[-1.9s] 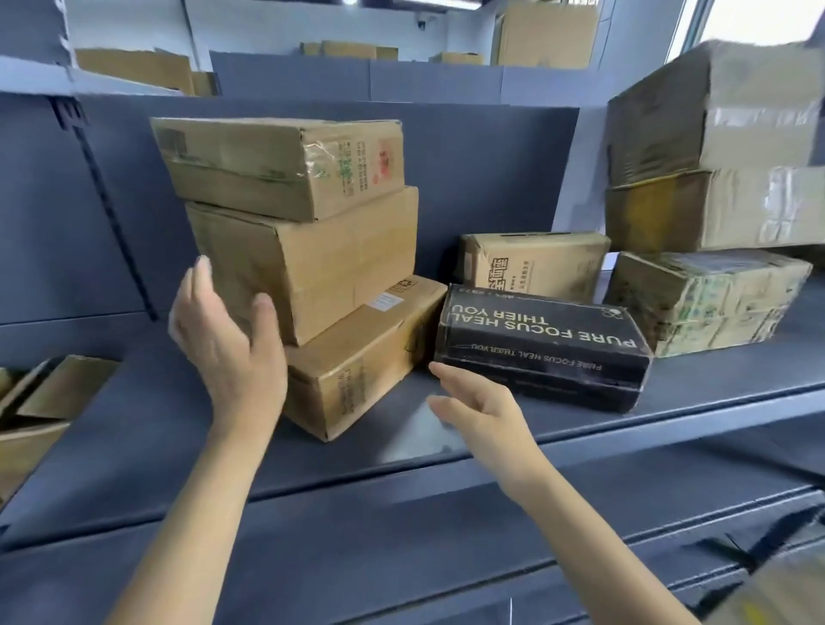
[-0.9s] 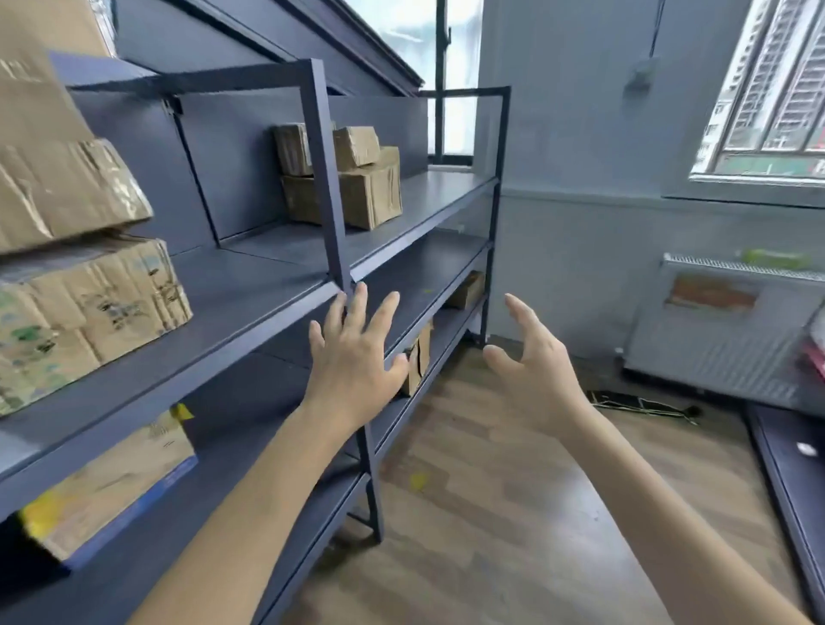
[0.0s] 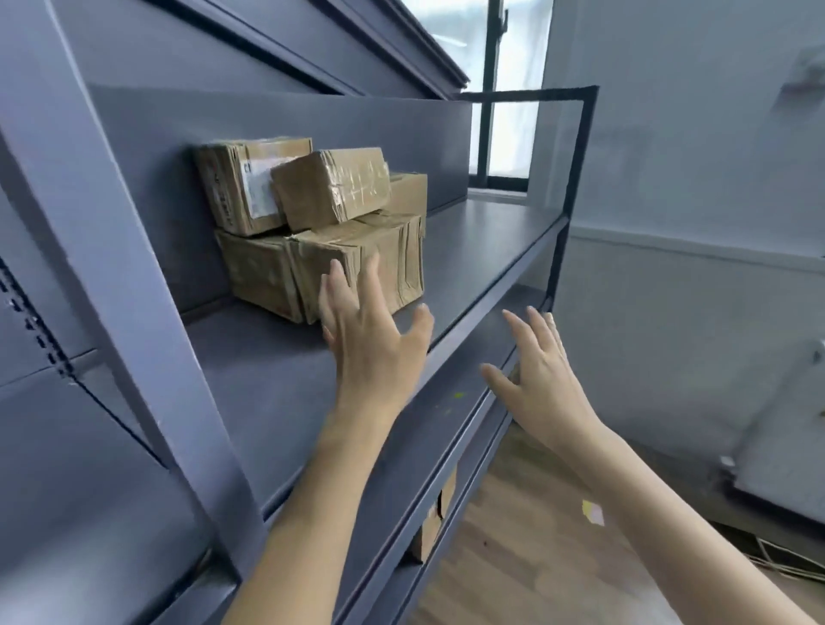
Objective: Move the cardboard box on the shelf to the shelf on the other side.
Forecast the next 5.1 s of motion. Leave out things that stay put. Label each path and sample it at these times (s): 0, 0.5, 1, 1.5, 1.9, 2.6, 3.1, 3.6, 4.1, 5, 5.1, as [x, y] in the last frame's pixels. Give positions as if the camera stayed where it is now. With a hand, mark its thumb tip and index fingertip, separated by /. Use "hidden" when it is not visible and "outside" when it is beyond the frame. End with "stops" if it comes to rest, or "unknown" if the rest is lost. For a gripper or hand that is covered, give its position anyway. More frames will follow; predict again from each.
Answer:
small taped cardboard box marked AEBE: [333, 187] [311, 201] [304, 197] [251, 259] [363, 313] [384, 305] [382, 292] stops
wrinkled plain cardboard box: [361, 258] [361, 258] [359, 277] [427, 244] [424, 182] [381, 215] [376, 217] [356, 222] [353, 229] [361, 225] [363, 218]
small cardboard box with large white shipping label: [245, 184] [245, 184] [245, 184] [245, 184] [245, 184] [245, 184] [250, 170] [298, 14] [336, 101] [354, 93] [354, 93]
left hand: [418, 300]/[375, 249] [314, 160]/[279, 133] [335, 176]/[294, 141] [290, 255]/[240, 200] [383, 320]/[296, 258] [367, 282]/[283, 256] [262, 186]/[238, 140] outside [333, 81]/[305, 44] [292, 159]/[256, 164] [329, 202]/[294, 211]
right hand: [482, 356]/[504, 300] [392, 246]/[386, 197] [378, 256]/[371, 231] [447, 233]/[444, 213] [455, 165]/[448, 144] [400, 185]/[404, 139] [408, 203]/[411, 158] [385, 205]/[397, 161] [387, 210]/[399, 172] [410, 223]/[404, 192] [408, 225]/[401, 201]

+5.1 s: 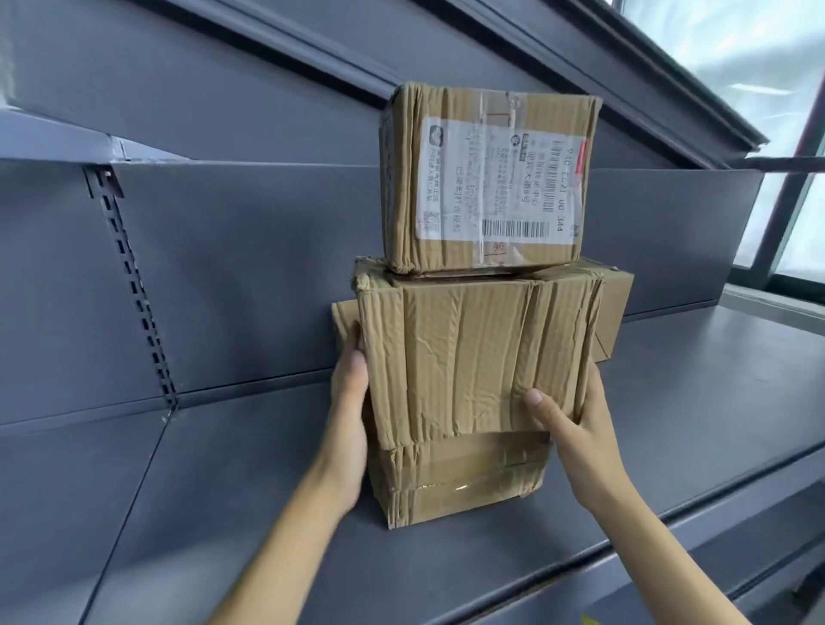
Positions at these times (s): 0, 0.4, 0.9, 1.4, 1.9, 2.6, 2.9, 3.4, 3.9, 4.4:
small taped cardboard box marked AEBE: [459, 475] [456, 481] [441, 503] outside hidden hidden hidden hidden hidden hidden
wrinkled plain cardboard box: [474, 353] [458, 355] [452, 347] [577, 600] hidden hidden hidden hidden hidden hidden
small cardboard box with large white shipping label: [490, 180] [479, 181] [479, 110] outside hidden hidden hidden hidden hidden hidden
left hand: [375, 345]/[380, 323] [373, 364]/[372, 340] [325, 363]/[359, 322] unknown
right hand: [527, 399]/[550, 339] [511, 395]/[526, 354] [517, 408]/[542, 349] outside/[671, 508] unknown

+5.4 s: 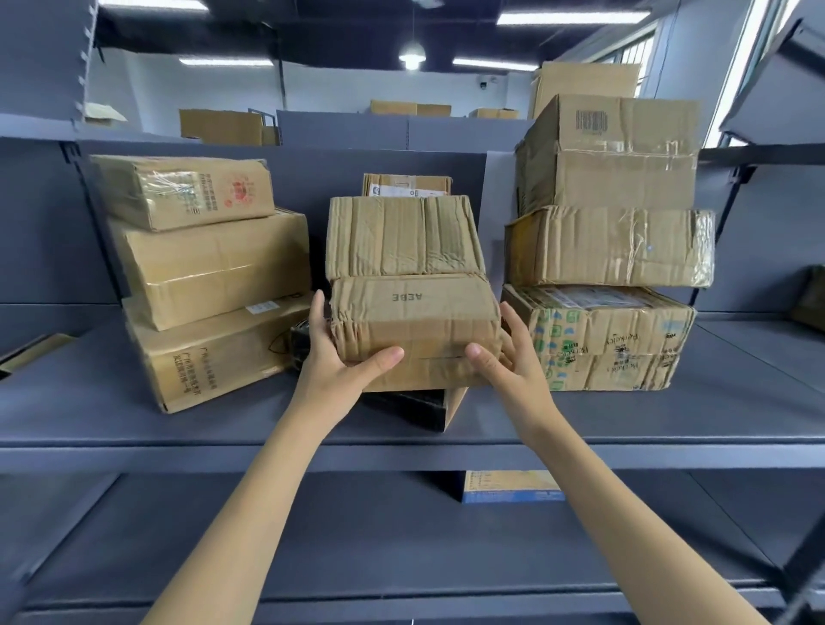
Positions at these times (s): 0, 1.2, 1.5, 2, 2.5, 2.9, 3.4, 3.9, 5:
small taped cardboard box marked AEBE: [415, 329] [558, 382] stops
brown cardboard box wrapped in clear tape: [812, 299] [812, 299] [812, 299] [812, 299] [812, 299] [812, 299] [812, 299] [812, 299] outside
left hand: [407, 354]/[321, 284] [555, 429]/[540, 357] [646, 443]/[646, 374] outside outside outside outside outside outside
right hand: [461, 349]/[498, 300] [617, 426]/[690, 388] [761, 451]/[814, 416] outside outside outside outside outside outside

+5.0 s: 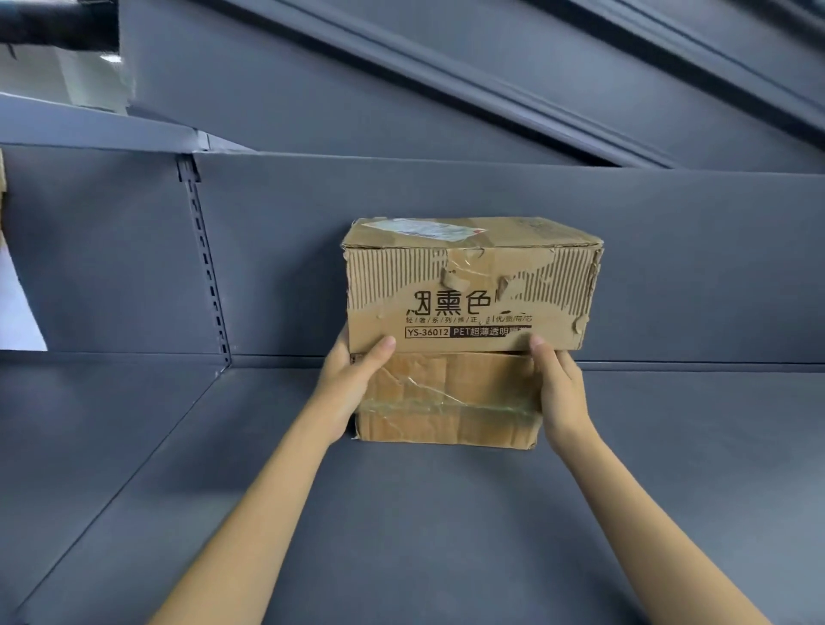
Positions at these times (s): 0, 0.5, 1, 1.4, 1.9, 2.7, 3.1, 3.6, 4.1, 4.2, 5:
cardboard box with black stripes and Chinese print: [470, 286] [477, 311] [250, 447] hidden hidden outside outside outside outside stops
brown cardboard box wrapped in clear tape: [447, 401] [455, 445] outside outside hidden outside outside outside outside outside outside
left hand: [404, 334]/[386, 318] [379, 375]/[376, 346] outside unknown
right hand: [523, 334]/[523, 328] [557, 379]/[580, 347] [408, 532]/[418, 448] unknown

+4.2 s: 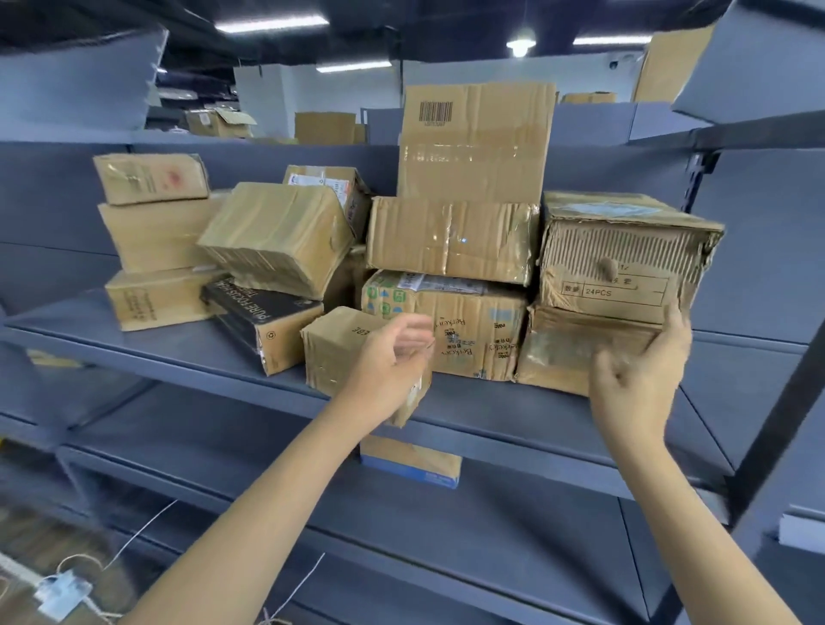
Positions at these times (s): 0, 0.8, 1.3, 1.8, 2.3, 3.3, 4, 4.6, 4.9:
large cardboard box with barcode and red lettering: [477, 144] [477, 144] [477, 144] [477, 144] [477, 144] [454, 149] [436, 153] [463, 105] [428, 83]
flat cardboard box with yellow tape: [451, 240] [451, 240] [446, 236] [426, 203] [407, 249] [416, 265] [401, 257] stops
left hand: [425, 349]/[436, 322] [294, 331]/[303, 295] [312, 244]/[321, 227] [317, 242]/[329, 226] [348, 138]/[317, 102] [412, 201]/[439, 101] [401, 123]/[387, 68] [353, 92]/[384, 108] [310, 112]/[333, 107]
right hand: [607, 346]/[665, 303] [428, 296]/[437, 256] [444, 291]/[443, 207] [440, 249]/[441, 149] [448, 307]/[431, 207] [517, 236]/[544, 272] [524, 206]/[533, 233] [505, 117]/[501, 112] [471, 125]/[465, 85]

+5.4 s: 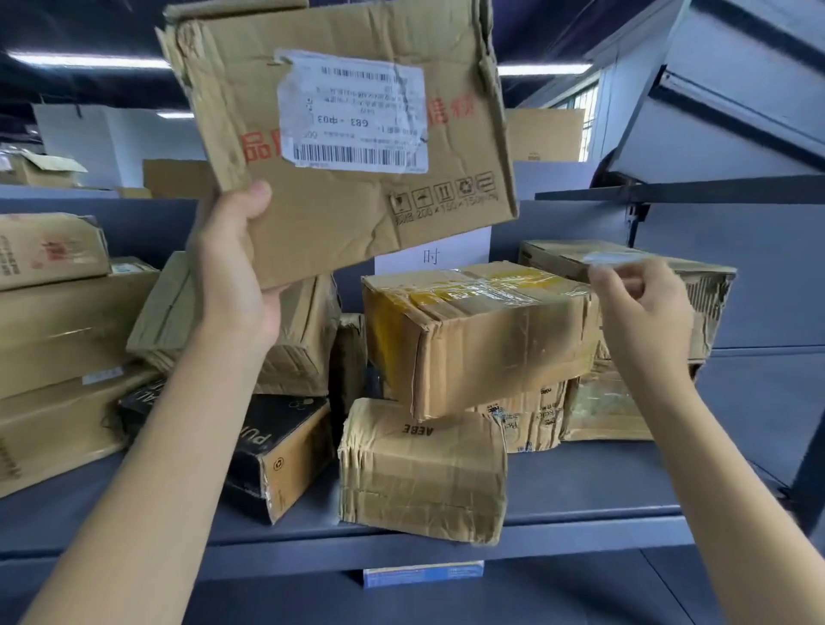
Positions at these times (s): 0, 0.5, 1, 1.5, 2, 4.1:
large cardboard box with barcode and red lettering: [348, 135] [357, 217] [314, 210] hidden hidden outside
flat cardboard box with yellow tape: [480, 332] [478, 352] [457, 355] [643, 401] hidden outside
left hand: [267, 190]/[269, 167] [343, 255]/[300, 201] [333, 253]/[290, 200] [367, 224]/[361, 171] outside outside
right hand: [593, 260]/[600, 271] [548, 313]/[548, 346] [508, 297]/[529, 337] [770, 379]/[731, 384] unknown

